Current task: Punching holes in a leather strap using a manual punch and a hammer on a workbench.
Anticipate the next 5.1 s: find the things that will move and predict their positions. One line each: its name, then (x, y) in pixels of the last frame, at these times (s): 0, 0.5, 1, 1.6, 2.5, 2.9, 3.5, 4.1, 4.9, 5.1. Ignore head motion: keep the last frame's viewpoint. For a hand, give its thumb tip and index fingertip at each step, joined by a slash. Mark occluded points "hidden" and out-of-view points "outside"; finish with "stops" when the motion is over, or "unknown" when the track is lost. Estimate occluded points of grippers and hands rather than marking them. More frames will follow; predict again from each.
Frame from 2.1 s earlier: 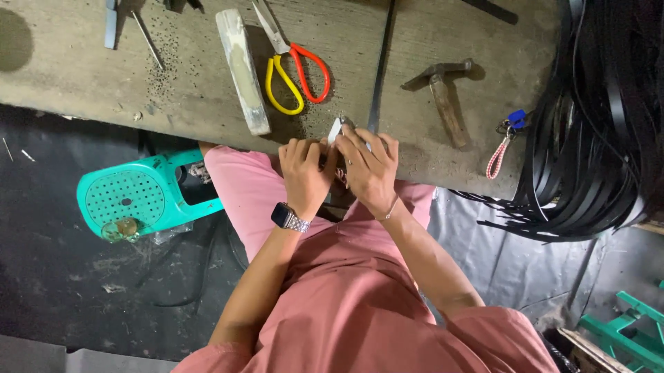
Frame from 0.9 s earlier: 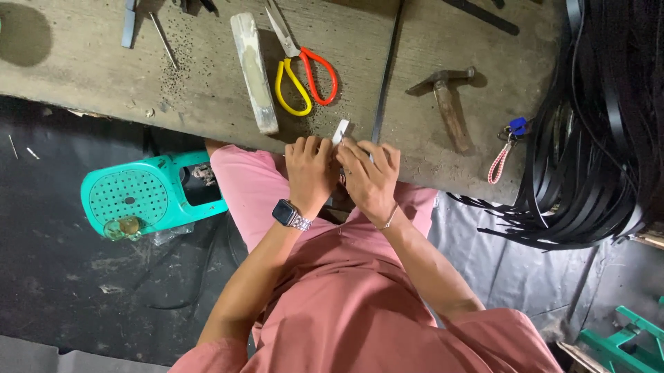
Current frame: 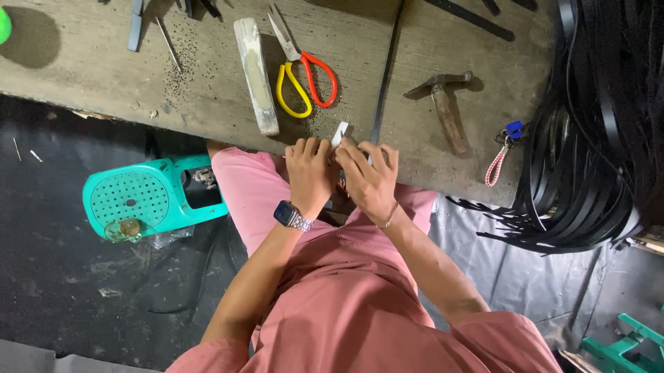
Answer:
white wax stick: (339, 135) (340, 135) (352, 135) (353, 131) (245, 66) (240, 87) stops
thin metal hole punch: hidden (352, 128) (412, 131) (410, 135) (419, 140) (406, 150) (404, 161) (410, 167) (357, 123) (362, 115)
left hand: (335, 155)/(329, 158) (339, 147)/(329, 156) (330, 138)/(331, 139) (331, 128)/(329, 136) (245, 94)/(239, 93) (231, 91)/(222, 90) (404, 168)/(402, 162) (393, 167)/(391, 161) (357, 122)/(359, 120) (364, 113)/(365, 116)
right hand: (340, 156)/(339, 152) (350, 140)/(350, 137) (421, 131)/(408, 130) (421, 132)/(407, 133) (437, 128)/(418, 136) (423, 133)/(412, 140) (414, 147)/(403, 146) (421, 156)/(409, 158) (364, 154)/(378, 119) (362, 162)/(377, 126)

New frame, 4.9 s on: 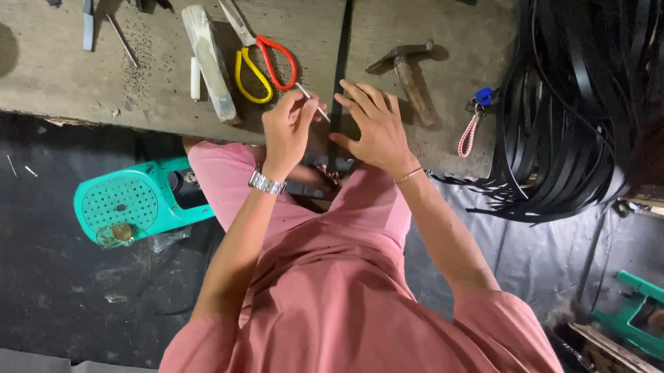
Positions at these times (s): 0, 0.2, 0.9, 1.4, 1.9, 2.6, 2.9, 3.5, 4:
thin metal hole punch: (312, 103) (317, 93) (324, 97) (333, 105) (337, 106) (340, 110) (340, 109) (315, 79) (327, 90)
hammer with wooden handle: (408, 78) (408, 78) (408, 78) (408, 78) (414, 88) (387, 115) (422, 86) (423, 79) (423, 79)
left hand: (312, 101)/(315, 99) (318, 91)/(322, 94) (324, 95)/(326, 99) (336, 109)/(338, 111) (335, 112)/(339, 111) (334, 112)/(336, 120) (334, 113)/(341, 115) (314, 74)/(322, 80) (329, 88)/(333, 92)
right hand: (328, 134)/(336, 96) (326, 142)/(336, 104) (326, 141)/(336, 103) (360, 110)/(365, 92) (406, 102)/(422, 110) (383, 135)/(398, 127) (416, 97)/(430, 80) (322, 136)/(336, 96) (321, 139)/(340, 91)

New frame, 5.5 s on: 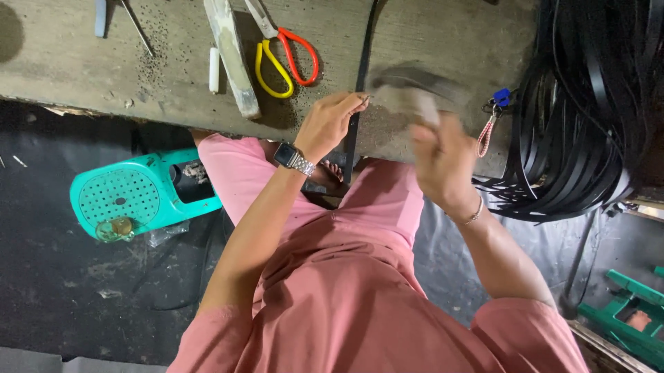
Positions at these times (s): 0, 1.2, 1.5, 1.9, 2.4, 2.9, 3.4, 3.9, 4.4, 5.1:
thin metal hole punch: (365, 99) (352, 86) (355, 89) (354, 89) (361, 94) (362, 101) (363, 98) (362, 97) (350, 88) (355, 90)
hammer with wooden handle: (426, 110) (454, 80) (454, 80) (454, 80) (449, 84) (410, 110) (434, 99) (455, 79) stops
left hand: (354, 102)/(366, 104) (356, 84)/(358, 92) (357, 87)/(360, 95) (356, 87)/(361, 96) (356, 97)/(363, 105) (352, 102)/(361, 109) (356, 100)/(362, 110) (359, 99)/(364, 106) (353, 86)/(358, 95) (355, 90)/(362, 97)
right hand: (421, 130)/(432, 142) (348, 135)/(365, 94) (347, 135)/(365, 94) (347, 134)/(365, 94) (440, 98)/(457, 87) (405, 125)/(416, 125) (431, 110)/(436, 103) (356, 117)/(369, 77) (351, 131)/(364, 93) (351, 131)/(365, 94)

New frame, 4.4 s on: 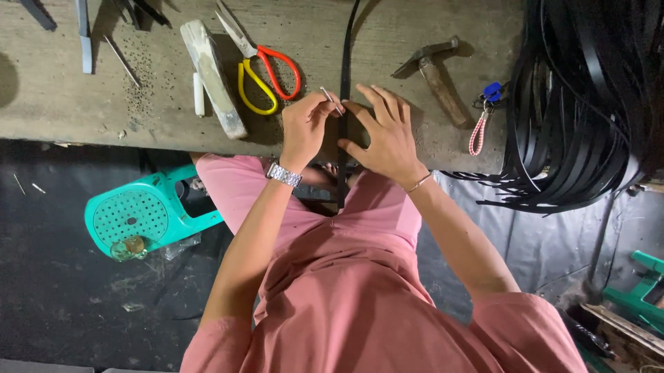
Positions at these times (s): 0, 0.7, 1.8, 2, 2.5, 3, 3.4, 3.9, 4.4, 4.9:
thin metal hole punch: (331, 100) (337, 101) (347, 109) (344, 111) (345, 103) (318, 92) (333, 97) (338, 102) (345, 104) (347, 102)
hammer with wooden handle: (437, 81) (437, 81) (395, 123) (386, 127) (431, 82) (435, 82) (435, 82) (435, 82) (400, 112) (395, 107)
left hand: (333, 99)/(339, 107) (337, 102)/(344, 108) (336, 110)/(348, 119) (336, 110)/(346, 121) (339, 109)/(346, 115) (317, 89)/(328, 98) (335, 97)/(340, 106) (334, 102)/(342, 113) stops
right hand: (338, 142)/(347, 104) (337, 142)/(347, 104) (391, 132)/(404, 116) (382, 139)/(397, 124) (411, 100)/(428, 74) (338, 139)/(344, 102) (335, 143)/(346, 103) (400, 98)/(425, 74) (392, 126)/(407, 126) (390, 121)/(409, 113)

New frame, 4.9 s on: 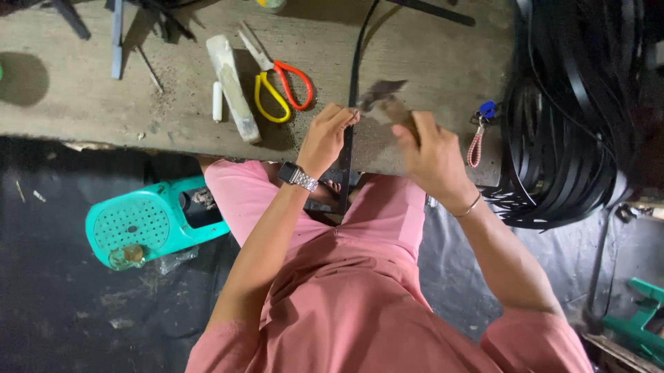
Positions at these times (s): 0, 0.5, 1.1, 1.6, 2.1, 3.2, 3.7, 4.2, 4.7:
thin metal hole punch: (356, 114) (353, 112) (340, 108) (343, 110) (351, 114) (353, 116) (333, 106) (342, 108) (343, 109)
hammer with wooden handle: (400, 117) (435, 95) (435, 95) (435, 95) (437, 101) (429, 93) stops
left hand: (343, 117)/(351, 127) (344, 117)/(354, 124) (341, 108)/(346, 114) (344, 109)/(348, 118) (344, 118)/(352, 125) (342, 121)/(354, 124) (336, 104)/(344, 112) (344, 109)/(348, 117) (344, 112)/(348, 116)
right hand: (396, 129)/(413, 124) (368, 124)/(372, 97) (344, 149)/(353, 116) (343, 151)/(353, 118) (430, 106)/(441, 99) (426, 103)/(433, 81) (340, 147)/(346, 109) (339, 154)/(351, 110) (345, 144)/(357, 107)

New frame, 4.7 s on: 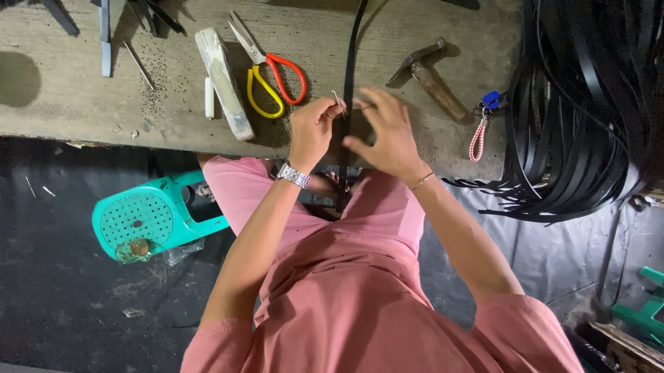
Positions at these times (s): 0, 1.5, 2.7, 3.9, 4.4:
hammer with wooden handle: (431, 82) (435, 84) (430, 84) (382, 112) (416, 87)
right hand: (340, 140)/(353, 100) (426, 91)/(442, 78) (335, 147)/(346, 104) (377, 122)/(398, 118) (413, 95)/(429, 90)

